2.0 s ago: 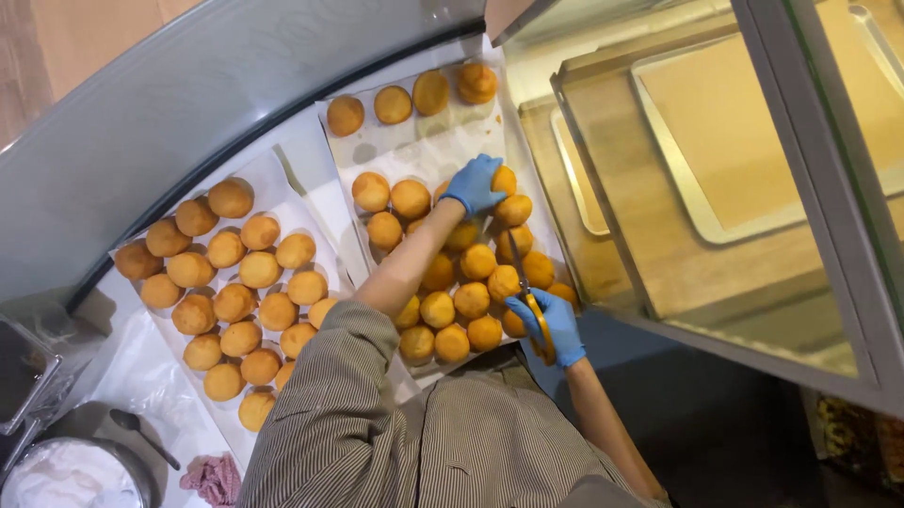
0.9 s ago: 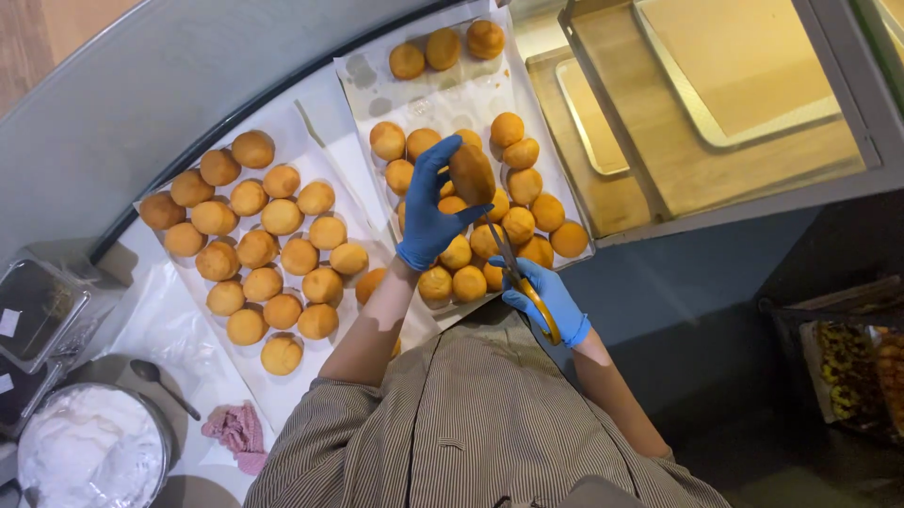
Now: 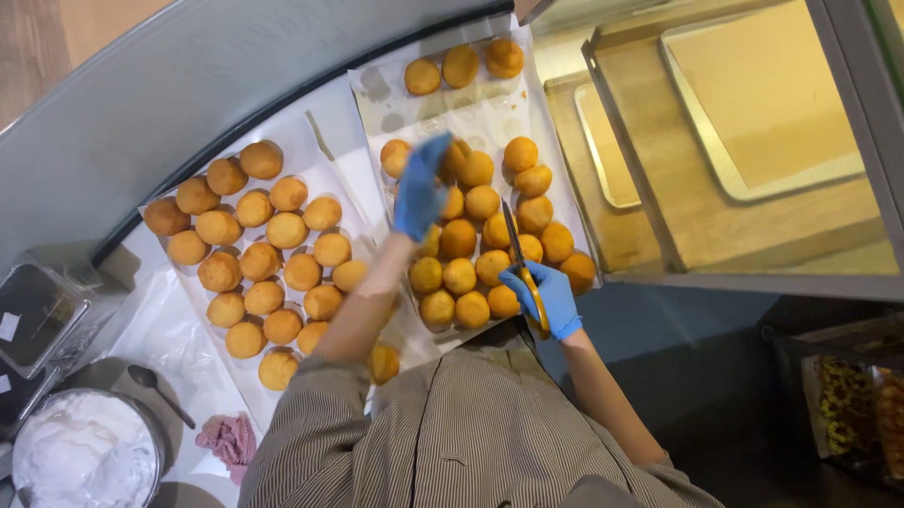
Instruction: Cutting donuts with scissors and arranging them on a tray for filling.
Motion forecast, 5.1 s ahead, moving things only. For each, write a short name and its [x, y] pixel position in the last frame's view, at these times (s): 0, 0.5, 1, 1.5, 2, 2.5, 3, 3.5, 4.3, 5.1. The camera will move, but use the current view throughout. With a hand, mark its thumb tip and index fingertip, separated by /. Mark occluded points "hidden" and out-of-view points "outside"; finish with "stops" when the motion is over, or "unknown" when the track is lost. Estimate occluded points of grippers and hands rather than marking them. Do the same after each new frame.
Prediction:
gold-handled scissors: [523, 271] [515, 261] [514, 267] [524, 310] [518, 293] [518, 263] [527, 253] [513, 282] [513, 279] [534, 250]
round golden donut: [452, 158] [373, 122] stops
round golden donut: [422, 76] [410, 88] [451, 147] [502, 257] [497, 242] [417, 130] stops
round golden donut: [460, 66] [460, 66] [460, 66] [460, 66] [460, 66] [460, 66] [447, 76] [474, 197] [482, 220] [453, 136]
round golden donut: [504, 58] [504, 58] [504, 58] [504, 58] [504, 58] [504, 58] [504, 58] [504, 58] [504, 58] [479, 45]
left hand: [443, 179]/[442, 134] [404, 83]/[408, 70] [466, 178]/[437, 120] [511, 281]/[498, 228] [493, 256]/[487, 210] [431, 115]/[424, 91] [451, 100]/[443, 59] [489, 221]/[466, 169] [473, 233]/[478, 188] [490, 61]/[475, 27]
right hand: [501, 279]/[506, 277] [501, 270]/[502, 266] [500, 284]/[488, 257] [503, 320]/[501, 297] [496, 304]/[498, 292] [501, 273]/[506, 273] [512, 264]/[511, 257] [498, 299]/[485, 268] [488, 290]/[499, 282] [515, 257]/[523, 252]

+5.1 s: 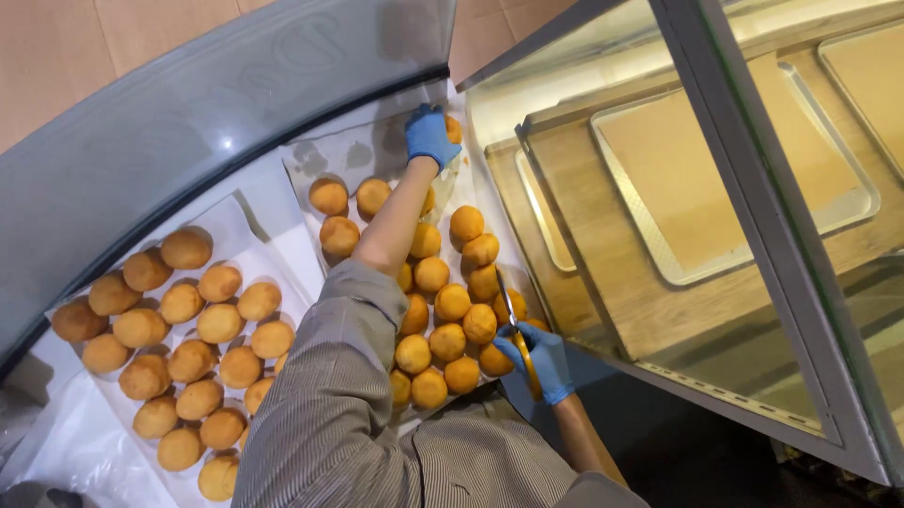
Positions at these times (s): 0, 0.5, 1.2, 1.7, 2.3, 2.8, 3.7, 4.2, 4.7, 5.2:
gold-handled scissors: [516, 333] [492, 380] [484, 394] [510, 374] [496, 387] [487, 445] [513, 433] [530, 429] [493, 439] [496, 451]
round golden donut: [448, 131] [447, 309] [433, 401] [462, 219] [487, 245] stops
round golden donut: [186, 248] [186, 248] [186, 248] [186, 248] [223, 260] [397, 416] [448, 416] [482, 342] stops
round golden donut: [258, 301] [258, 301] [258, 301] [258, 301] [258, 301] [258, 301] [258, 301] [258, 301] [346, 313] [444, 380]
left hand: [460, 142]/[443, 113] [458, 312]/[439, 259] [448, 356]/[434, 307] [472, 213]/[477, 181] [243, 258]/[221, 231] [438, 362]/[399, 317] [462, 372]/[437, 335] [370, 283]/[362, 273] [352, 316]/[333, 289] [465, 390]/[432, 333]
right hand: [497, 342]/[504, 335] [479, 394]/[468, 365] [463, 407]/[464, 395] [493, 389]/[493, 383] [479, 397]/[481, 386] [474, 467]/[458, 428] [491, 449]/[489, 434] [513, 441]/[505, 430] [478, 452]/[474, 439] [481, 470]/[470, 440]

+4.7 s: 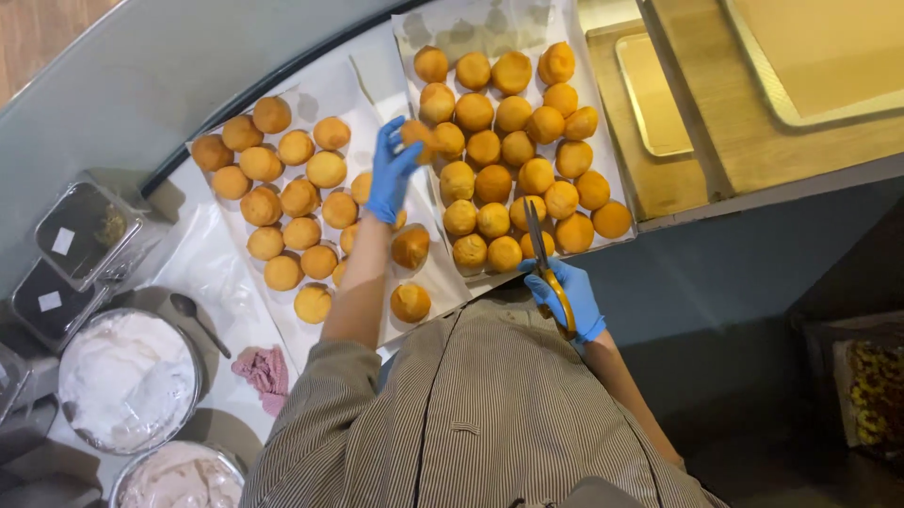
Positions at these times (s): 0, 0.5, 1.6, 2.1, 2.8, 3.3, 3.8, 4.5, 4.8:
gold-handled scissors: [544, 268] [548, 271] [594, 278] [546, 268] [535, 260] [550, 253] [551, 267] [544, 258] [550, 252]
round golden donut: [417, 140] [526, 168] [567, 122] stops
round golden donut: [363, 188] [363, 188] [363, 188] [473, 163] [525, 201] [508, 142] [518, 124] stops
round golden donut: [390, 203] [390, 203] [390, 203] [390, 203] [390, 203] [390, 203] [447, 178] [544, 196] [548, 195]
left hand: [421, 147]/[404, 121] [532, 199]/[512, 132] [465, 166]/[462, 155] [483, 187]/[459, 133] [522, 230]/[500, 161] [493, 176]/[496, 131] [454, 197]/[433, 159] [535, 229]/[516, 163] [532, 216]/[517, 147]
right hand: [528, 276]/[524, 268] [532, 283]/[524, 259] [572, 281]/[573, 277] [531, 280]/[523, 254] [519, 270]/[519, 266] [530, 260]/[536, 269] [538, 276]/[533, 267] [532, 270]/[525, 269] [537, 264]/[528, 268]

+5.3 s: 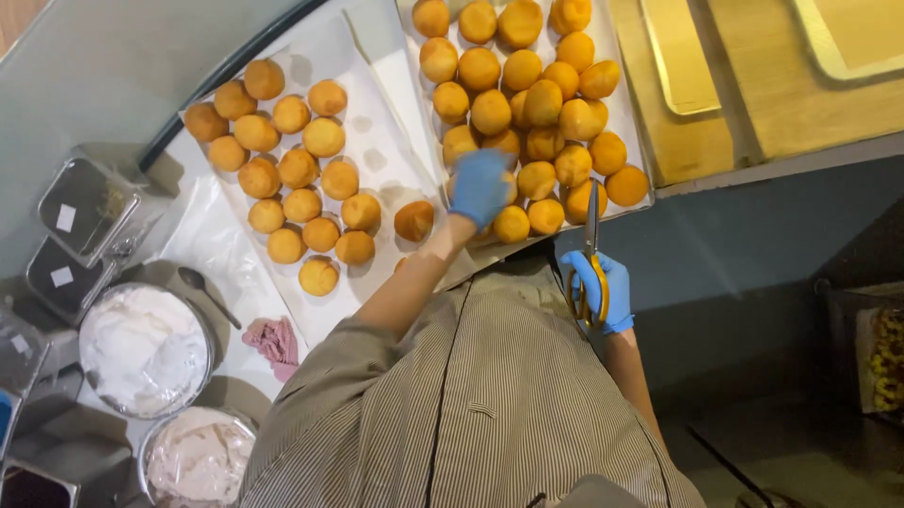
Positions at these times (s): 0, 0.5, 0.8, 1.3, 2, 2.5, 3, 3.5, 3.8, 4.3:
gold-handled scissors: [590, 254] [538, 246] [535, 242] [511, 252] [512, 240] [515, 245] [548, 224] [544, 226] [533, 240] [520, 256]
darker golden donut: [414, 220] [415, 191] [398, 161] [449, 137] [487, 166] [488, 169] [508, 131] [498, 133] stops
round golden donut: [360, 212] [360, 212] [360, 212] [360, 212] [360, 212] [360, 212] [360, 212] [375, 204] [383, 200] [436, 149]
left hand: [507, 185]/[504, 167] [428, 202]/[400, 178] [416, 189]/[396, 147] [467, 181]/[440, 123] [498, 200]/[478, 146] [491, 196]/[476, 151] [487, 152]/[499, 108] [356, 195]/[351, 181] [391, 213]/[383, 190] [461, 192]/[430, 135]
right hand: [572, 256]/[566, 263] [524, 258]/[519, 253] [521, 257]/[517, 252] [498, 273]/[494, 241] [496, 252]/[496, 244] [500, 255]/[499, 248] [530, 232]/[536, 242] [530, 234]/[533, 248] [520, 246]/[515, 250] [511, 270]/[503, 251]

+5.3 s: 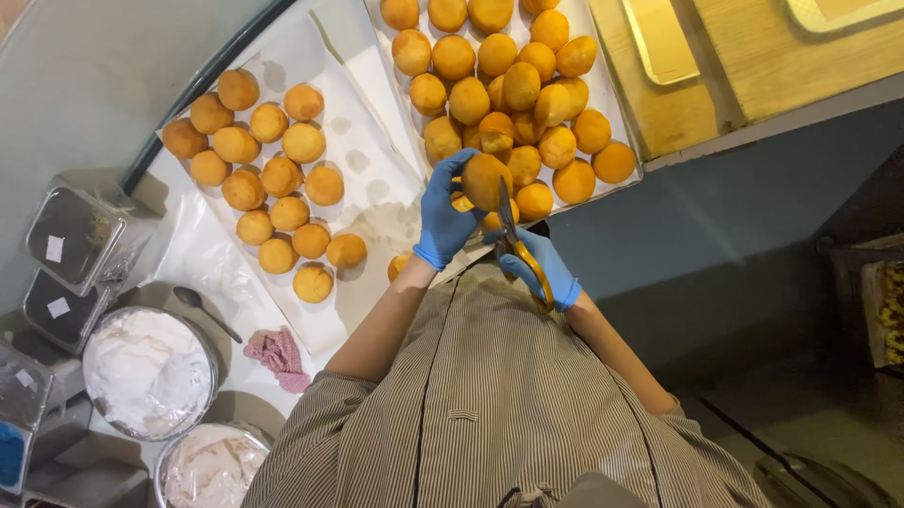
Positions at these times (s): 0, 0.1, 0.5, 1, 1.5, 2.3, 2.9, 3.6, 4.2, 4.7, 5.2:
gold-handled scissors: [514, 241] [518, 237] [610, 242] [603, 262] [548, 259] [523, 267] [528, 250] [596, 267] [550, 251] [511, 265] [503, 254]
round golden donut: [486, 182] [491, 180] [609, 137] [597, 162] stops
round golden donut: [400, 267] [400, 267] [400, 267] [400, 267] [404, 237] [462, 170] [506, 192] [546, 186] stops
round golden donut: [346, 251] [346, 251] [346, 251] [346, 251] [346, 251] [346, 251] [346, 251] [346, 251] [365, 243] [447, 183] [467, 200]
left hand: [495, 201]/[473, 155] [486, 198]/[473, 153] [579, 154]/[599, 126] [452, 246]/[452, 210] [418, 261]/[406, 224] [488, 198]/[446, 140] [510, 213]/[485, 159] [461, 209]/[458, 184] [378, 251]/[360, 231] [472, 203]/[437, 146] [485, 216]/[454, 172]
right hand: [496, 254]/[493, 246] [500, 247]/[499, 249] [591, 246]/[583, 256] [586, 264]/[579, 265] [535, 269]/[530, 265] [512, 286]/[499, 259] [514, 260]/[510, 256] [577, 272]/[571, 271] [535, 262]/[531, 257] [499, 286]/[489, 259] [488, 268]/[489, 260]

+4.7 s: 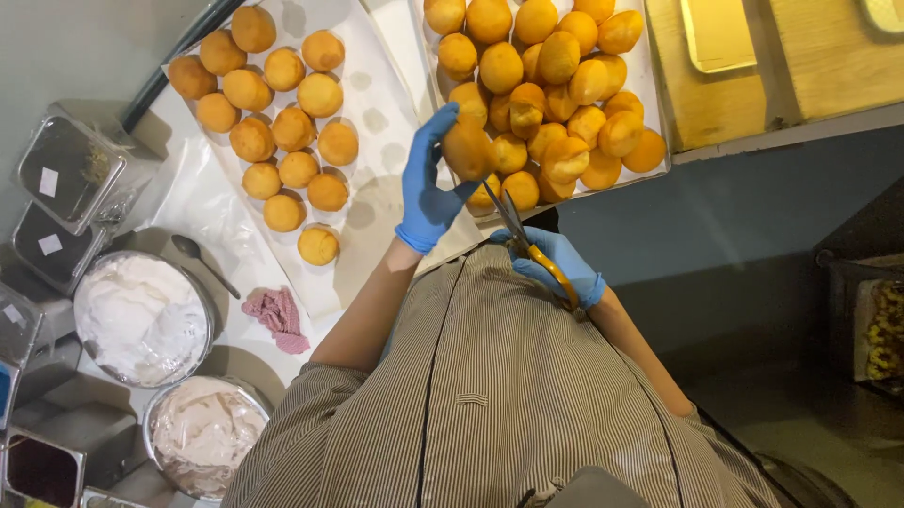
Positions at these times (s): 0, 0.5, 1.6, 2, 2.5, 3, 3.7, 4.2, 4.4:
gold-handled scissors: [524, 244] [515, 233] [564, 230] [557, 229] [535, 240] [527, 233] [516, 225] [544, 208] [562, 212]
round golden donut: [468, 151] [485, 172] [499, 173] [498, 163] stops
round golden donut: [338, 143] [338, 143] [338, 143] [356, 143] [447, 136] [466, 142] [482, 171] [487, 113] [491, 109]
left hand: [487, 178]/[453, 116] [499, 193]/[468, 145] [487, 194]/[486, 153] [363, 168]/[341, 121] [464, 167]/[433, 107] [486, 172]/[452, 111] [494, 194]/[467, 138] [476, 123]/[468, 86] [372, 86]/[346, 58]
right hand: [511, 266]/[501, 238] [500, 247]/[500, 239] [544, 239]/[545, 249] [543, 236]/[543, 243] [522, 255]/[512, 236] [514, 257]/[504, 227] [497, 243]/[502, 224] [522, 216]/[526, 216] [540, 218]/[541, 220]

